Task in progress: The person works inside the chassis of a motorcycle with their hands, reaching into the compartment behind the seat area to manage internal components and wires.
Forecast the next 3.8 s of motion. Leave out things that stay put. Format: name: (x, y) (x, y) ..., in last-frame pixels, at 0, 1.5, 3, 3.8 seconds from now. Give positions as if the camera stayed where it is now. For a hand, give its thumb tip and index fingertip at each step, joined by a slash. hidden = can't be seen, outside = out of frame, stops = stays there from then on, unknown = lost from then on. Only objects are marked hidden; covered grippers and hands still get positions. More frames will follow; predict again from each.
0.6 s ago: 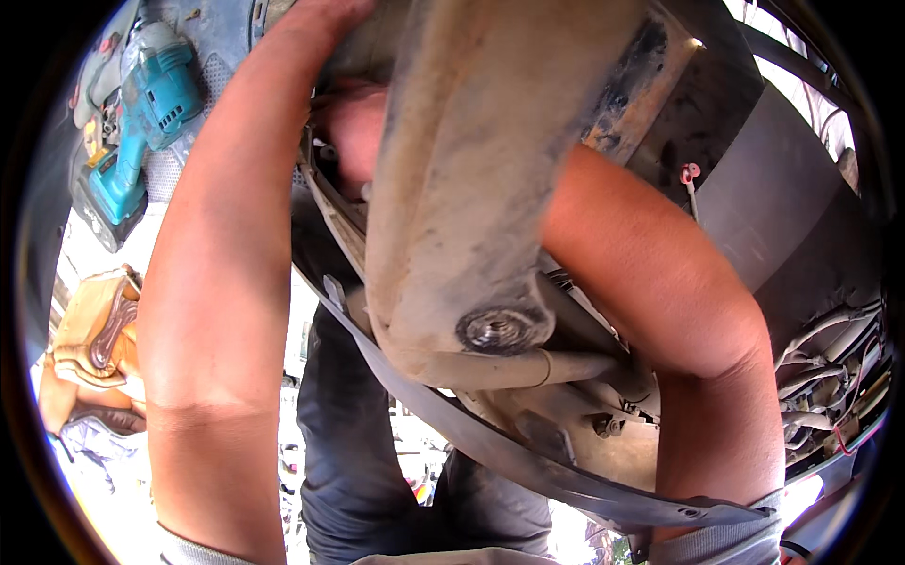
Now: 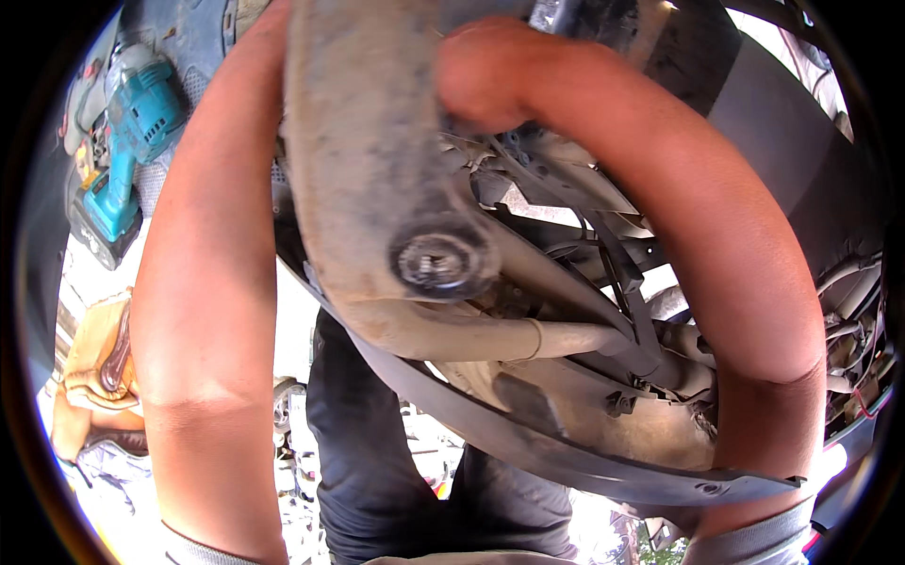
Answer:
large black battery box: hidden (444, 26) (459, 28) (461, 17)
left hand: outside/(342, 8) outside (366, 0)/(358, 3) outside
right hand: (474, 102)/(463, 99) (541, 101)/outside (559, 138)/(592, 36) (570, 142)/(595, 43)

